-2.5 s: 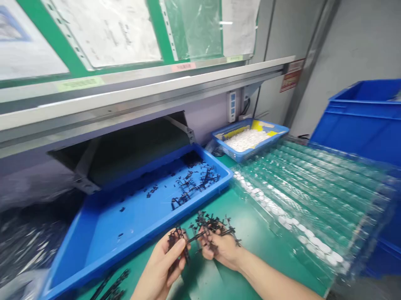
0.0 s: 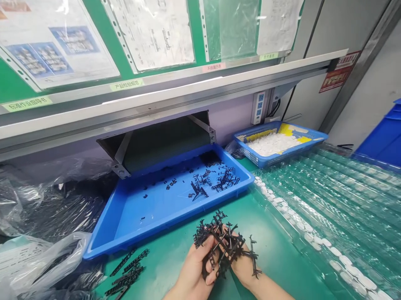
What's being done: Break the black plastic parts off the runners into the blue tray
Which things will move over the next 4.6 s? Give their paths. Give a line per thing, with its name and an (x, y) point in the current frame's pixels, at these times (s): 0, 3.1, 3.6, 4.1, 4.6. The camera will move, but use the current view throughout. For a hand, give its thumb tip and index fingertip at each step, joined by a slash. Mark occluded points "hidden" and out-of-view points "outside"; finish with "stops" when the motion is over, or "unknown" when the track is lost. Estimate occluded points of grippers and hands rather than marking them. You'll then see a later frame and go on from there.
bunch of black plastic runners: hidden hidden hidden (205, 201) (221, 231)
left hand: (216, 234)/(218, 237) (152, 284)/(154, 276) (187, 207)/(188, 208) (197, 205)/(200, 205) (210, 235)/(218, 234)

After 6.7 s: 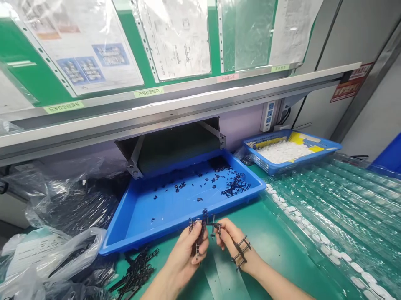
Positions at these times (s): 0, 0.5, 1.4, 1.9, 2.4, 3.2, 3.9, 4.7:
bunch of black plastic runners: (240, 252) (241, 240) (243, 210) (260, 222) (253, 230) (241, 236) (243, 253) (232, 242)
handful of black plastic parts: (196, 233) (200, 196) (218, 181) (213, 198) (192, 233) (191, 246) (199, 262) hidden
black plastic runner with parts: hidden hidden hidden hidden hidden hidden (179, 244) (190, 246)
left hand: (202, 218)/(203, 232) (212, 190)/(209, 194) (227, 179)/(226, 184) (228, 199)/(223, 203) (209, 227)/(203, 224) (198, 228)/(197, 232) (210, 248)/(204, 262) (181, 253)/(186, 248)
right hand: (218, 226)/(216, 234) (226, 213)/(223, 219) (233, 197)/(225, 191) (243, 201)/(235, 204) (231, 212)/(236, 230) (224, 230)/(224, 247) (227, 253)/(234, 279) (211, 236)/(208, 246)

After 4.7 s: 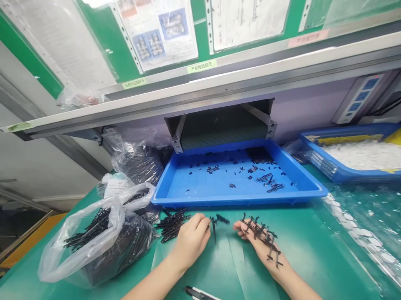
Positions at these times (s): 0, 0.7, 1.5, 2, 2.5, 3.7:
bunch of black plastic runners: (262, 237) (261, 244) (265, 263) (268, 237) (262, 222) (271, 225)
black plastic runner with parts: (217, 223) (233, 234) (234, 261) hidden hidden hidden
black plastic runner with parts: (269, 182) (269, 182) (269, 182) (269, 182) (260, 182) (248, 212)
handful of black plastic parts: hidden hidden (222, 223) (237, 197) (252, 172) (223, 208)
left hand: (208, 225)/(212, 223) (226, 223)/(225, 234) (233, 247)/(224, 242) (252, 193)/(240, 201) (260, 166)/(258, 169) (239, 210)/(230, 213)
right hand: (240, 223)/(233, 230) (240, 235)/(232, 241) (249, 273)/(250, 298) (250, 222)/(234, 233) (248, 210)/(235, 205) (252, 218)/(242, 215)

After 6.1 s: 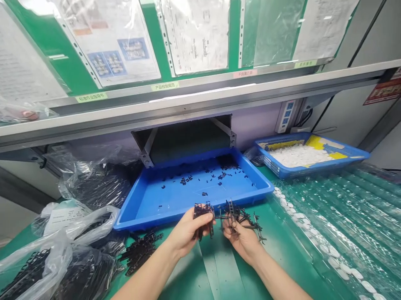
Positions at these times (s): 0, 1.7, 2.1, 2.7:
handful of black plastic parts: (203, 218) (166, 242) hidden hidden
left hand: (213, 212)/(208, 215) (181, 255)/(170, 231) (170, 255)/(172, 249) (194, 184)/(193, 180)

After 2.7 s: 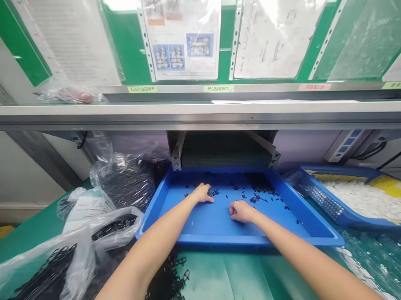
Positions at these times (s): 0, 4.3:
left hand: (213, 195)/(211, 190) (204, 172)/(204, 173)
right hand: (224, 209)/(224, 208) (255, 192)/(258, 196)

